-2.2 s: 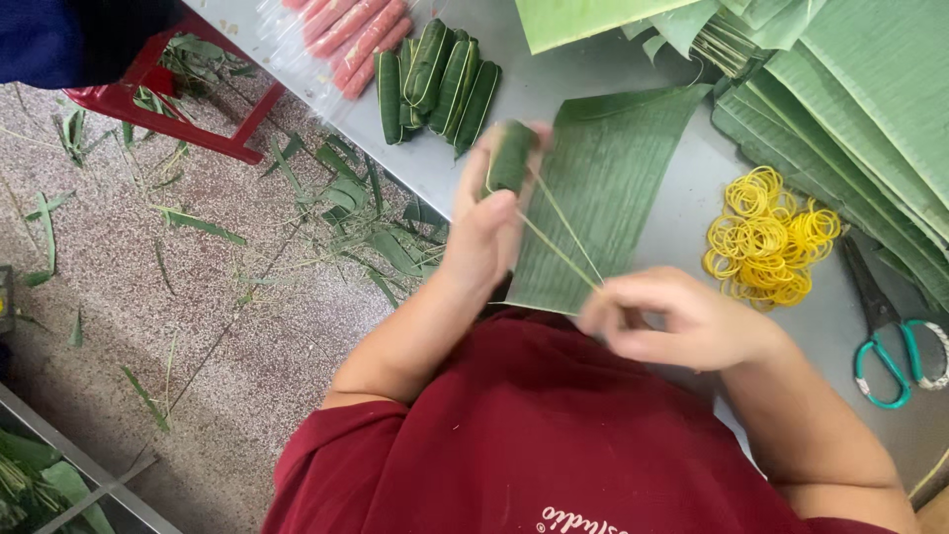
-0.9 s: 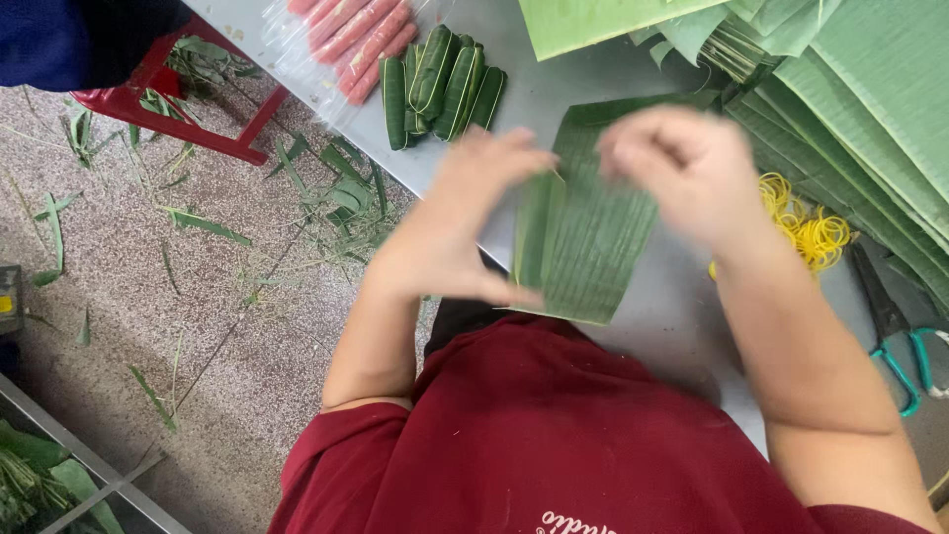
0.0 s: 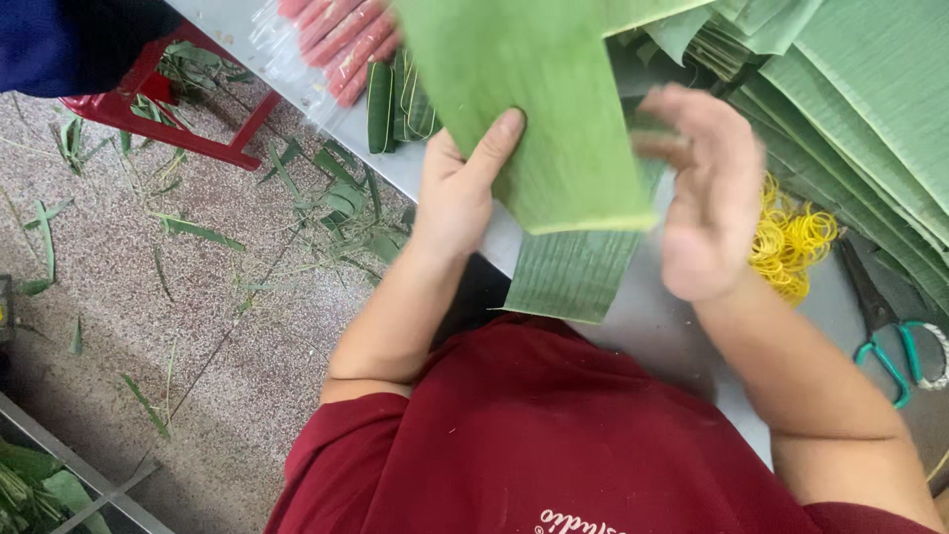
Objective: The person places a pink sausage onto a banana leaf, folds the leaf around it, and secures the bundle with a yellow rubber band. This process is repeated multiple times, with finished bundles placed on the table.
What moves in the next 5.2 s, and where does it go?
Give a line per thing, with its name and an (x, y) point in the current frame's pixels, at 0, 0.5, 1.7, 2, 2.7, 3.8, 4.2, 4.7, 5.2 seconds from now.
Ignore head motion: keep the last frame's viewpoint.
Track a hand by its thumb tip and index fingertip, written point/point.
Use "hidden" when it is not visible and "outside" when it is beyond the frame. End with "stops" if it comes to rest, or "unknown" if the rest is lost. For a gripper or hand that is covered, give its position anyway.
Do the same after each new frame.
dark banana leaf wrapper: (575, 267) (575, 267) (575, 267) (575, 267) (575, 267) (575, 267) (575, 267) (590, 212) (609, 150)
light green banana leaf sheet: (534, 89) (822, 75) (593, 22) (571, 15) (646, 79) hidden hidden hidden hidden
light green banana leaf pieces: hidden (392, 102) (490, 165) (516, 164) (509, 112) (573, 237) (575, 313) (661, 178) (613, 195)
left hand: (509, 117)/(530, 101) (397, 127)/(408, 104) (495, 170)/(511, 134) (529, 180)/(543, 134) (530, 77)/(552, 62) (537, 191)/(577, 192) (605, 270)/(608, 267) (539, 325)/(562, 263) (377, 94)/(361, 68)
right hand: (676, 216)/(658, 144) (768, 176)/(705, 242) (593, 48)/(539, 78) (613, 7)/(589, 48) (695, 133)/(674, 139) (576, 259)/(557, 224) (602, 245)/(631, 235) (683, 203)/(685, 181) (578, 273)/(569, 242)

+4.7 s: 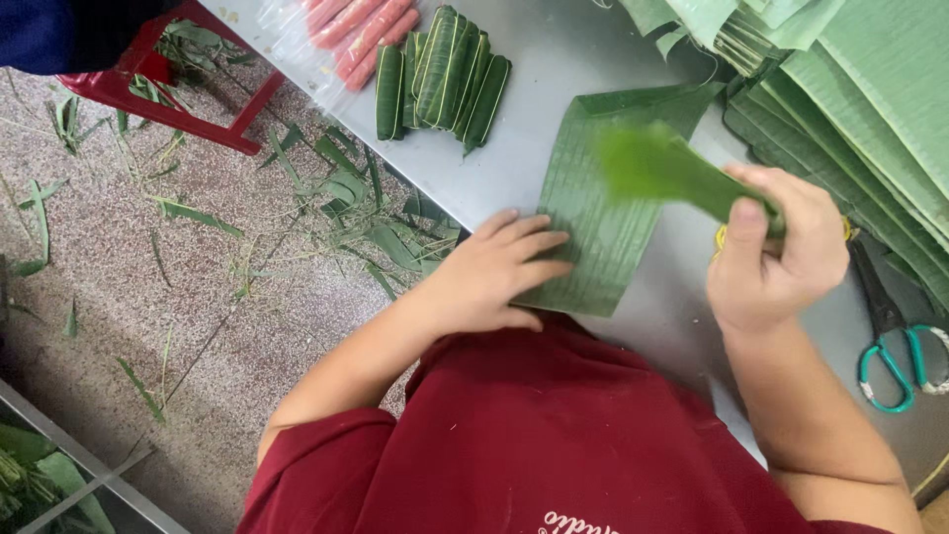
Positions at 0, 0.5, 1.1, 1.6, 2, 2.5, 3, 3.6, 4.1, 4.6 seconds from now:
dark banana leaf wrapper: (605, 208) (627, 145) (627, 145) (627, 145) (627, 145) (627, 145) (627, 145) (627, 145) (625, 173) (631, 165)
light green banana leaf pieces: (679, 175) (626, 191) (623, 183) (624, 183) (627, 192) (627, 192) (634, 182) (634, 173) (613, 226) (628, 210)
pink sausage: hidden hidden (376, 14) (486, 117) (583, 207) (601, 232) (613, 229) hidden hidden hidden
left hand: (545, 321)/(572, 259) (388, 78)/(373, 50) (390, 14)/(373, 13) unknown
right hand: (701, 202)/(705, 179) (586, 269)/(580, 238) (576, 266)/(576, 232) (574, 268)/(576, 232) (637, 239)/(613, 229) (637, 241)/(655, 241) (623, 248)/(626, 218) (626, 231)/(628, 206) (615, 273)/(610, 241) (613, 266)/(620, 232)

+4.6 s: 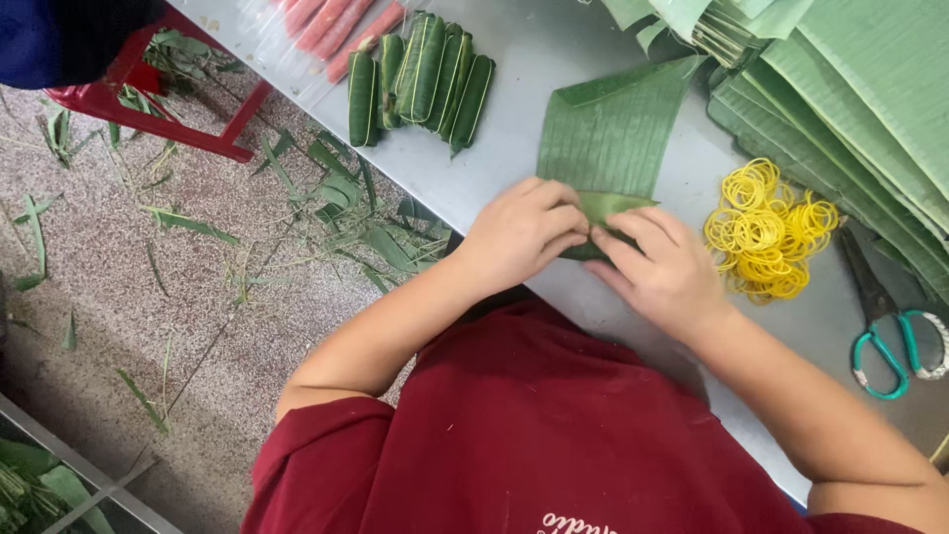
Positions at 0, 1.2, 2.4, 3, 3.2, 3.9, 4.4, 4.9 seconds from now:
dark banana leaf wrapper: (605, 163) (606, 148) (596, 186) (598, 248) (626, 244) (594, 255) (598, 279) (618, 294)
left hand: (578, 245)/(577, 230) (582, 199)/(581, 174) (587, 195)/(579, 150) (595, 265)/(609, 195) (592, 316)/(615, 188) (588, 292)/(604, 206) (598, 274)/(628, 282) (596, 345)/(630, 231)
right hand: (595, 265)/(600, 230) (600, 212)/(602, 174) (610, 215)/(619, 160) (594, 311)/(597, 233) (622, 304)/(624, 225) (597, 289)/(591, 238) (588, 288)/(594, 267) (634, 245)/(613, 231)

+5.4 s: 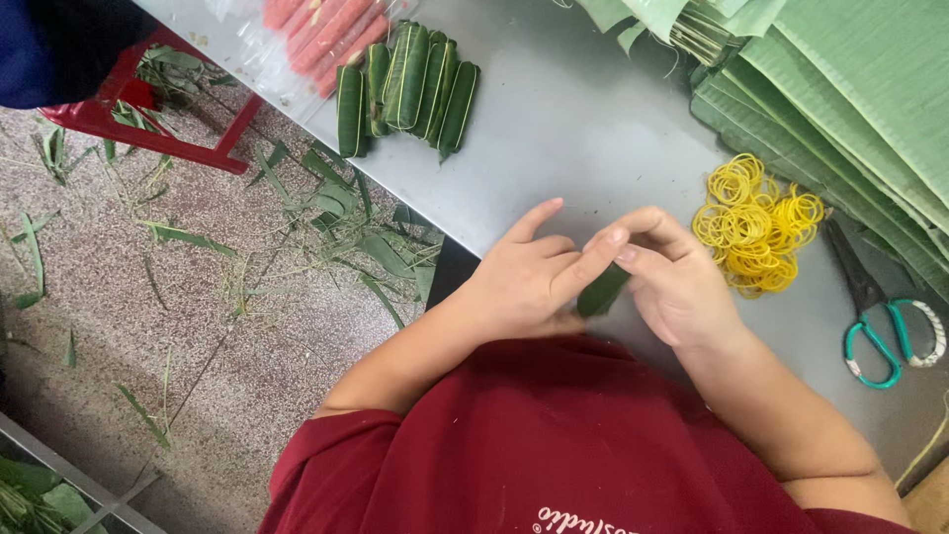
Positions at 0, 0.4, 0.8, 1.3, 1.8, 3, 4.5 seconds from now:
dark banana leaf wrapper: (603, 286) (616, 287) (534, 241) (435, 256) (502, 271) (605, 263) (605, 289)
yellow rubber band: hidden hidden hidden hidden hidden (772, 189) (638, 223)
left hand: (580, 315)/(620, 229) (607, 323)/(621, 227) (556, 288)/(498, 170) (490, 316)/(388, 186) (536, 327)/(473, 190) (604, 329)/(606, 198) (584, 337)/(605, 219)
right hand: (623, 249)/(615, 241) (639, 243)/(613, 233) (535, 235)/(581, 163) (540, 115)/(573, 61) (579, 185)/(567, 162) (800, 198)/(800, 198) (656, 224)/(641, 236)

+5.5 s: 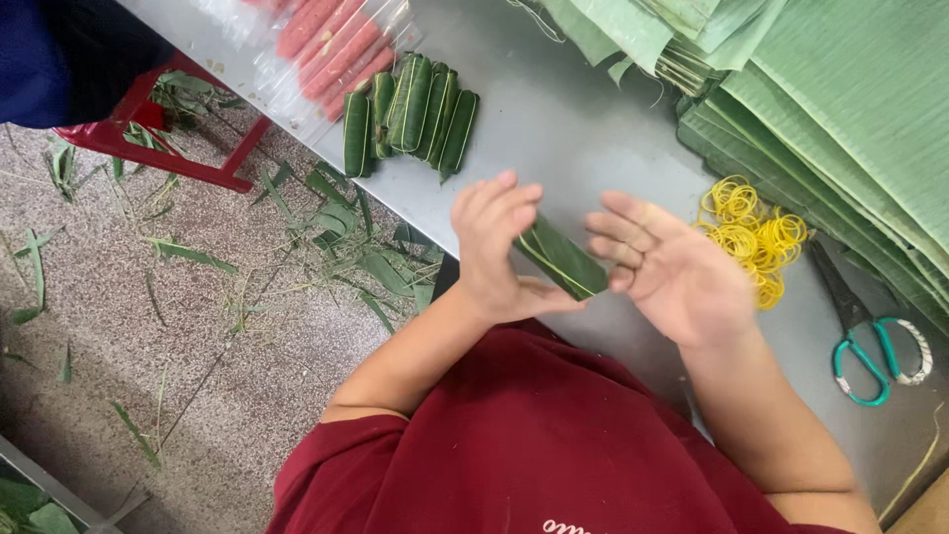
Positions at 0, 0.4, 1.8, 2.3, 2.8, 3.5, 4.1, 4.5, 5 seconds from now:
dark banana leaf wrapper: (560, 258) (591, 233) (360, 115) (367, 112) stops
yellow rubber band: (560, 267) (580, 250) (354, 118) hidden hidden hidden hidden hidden hidden
large banana leaf sheet: (860, 89) (860, 89) (848, 52) (677, 104) (689, 122) (647, 129) (686, 123) (615, 158) (195, 147)
dark banana leaf piece: hidden hidden hidden hidden hidden hidden (471, 114) (492, 131) (529, 161)
left hand: (593, 290)/(525, 208) (603, 289)/(570, 174) (360, 171)/(326, 105) (549, 165)/(560, 135) (526, 171)/(547, 162) (550, 180)/(558, 161) (464, 141)/(482, 129) (537, 172)/(543, 154) (223, 148)/(249, 113)
right hand: (660, 256)/(614, 218) (615, 289)/(590, 252) (822, 111)/(836, 89) (624, 255)/(619, 246) (652, 214)/(628, 235) (581, 265)/(570, 257) (638, 256)/(623, 270) (688, 205)/(664, 214) (947, 237)/(940, 273)

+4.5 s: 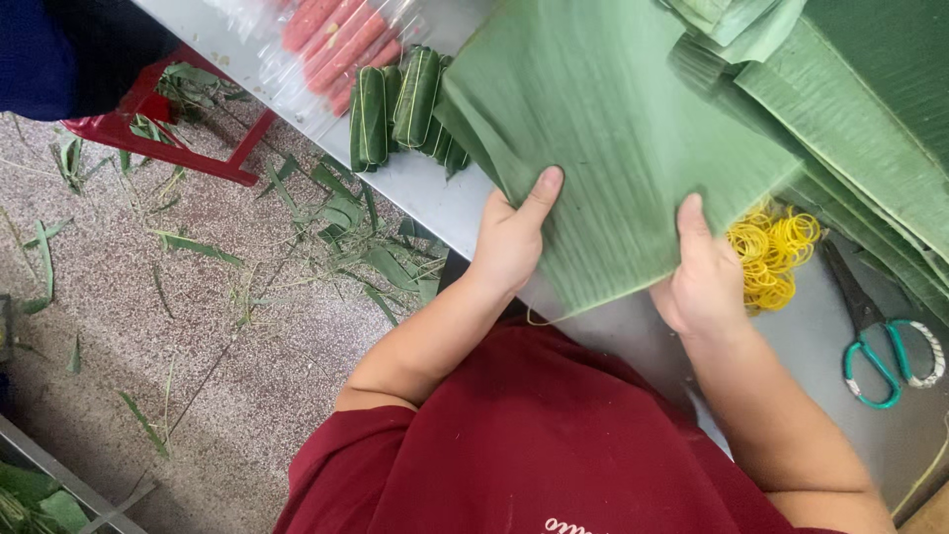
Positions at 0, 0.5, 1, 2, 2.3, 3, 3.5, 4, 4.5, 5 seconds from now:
light green banana leaf sheet: hidden hidden hidden hidden hidden hidden (611, 70) (751, 50) outside hidden
large banana leaf sheet: (623, 156) (202, 145) (719, 126) (599, 154) stops
dark banana leaf piece: (497, 129) (533, 159) (582, 200) (534, 133) stops
narrow banana leaf strips: hidden hidden hidden (386, 173) (413, 173) (384, 143) (414, 82) (383, 122) (488, 150) (563, 280)
left hand: (543, 170)/(550, 151) (229, 146)/(255, 111) (579, 231)/(515, 135) (450, 186)/(440, 154) (434, 173)/(447, 157) (441, 175)/(454, 147) (492, 112)/(513, 95) (395, 151)/(391, 128) (504, 228)/(534, 187) (567, 215)/(592, 212)
right hand: (698, 203)/(673, 212) outside (686, 221)/(668, 277) (486, 207)/(508, 170) (493, 203)/(494, 206) outside (546, 192)/(538, 203) (781, 58)/(747, 76) (610, 86)/(580, 79) (570, 277)/(578, 221)

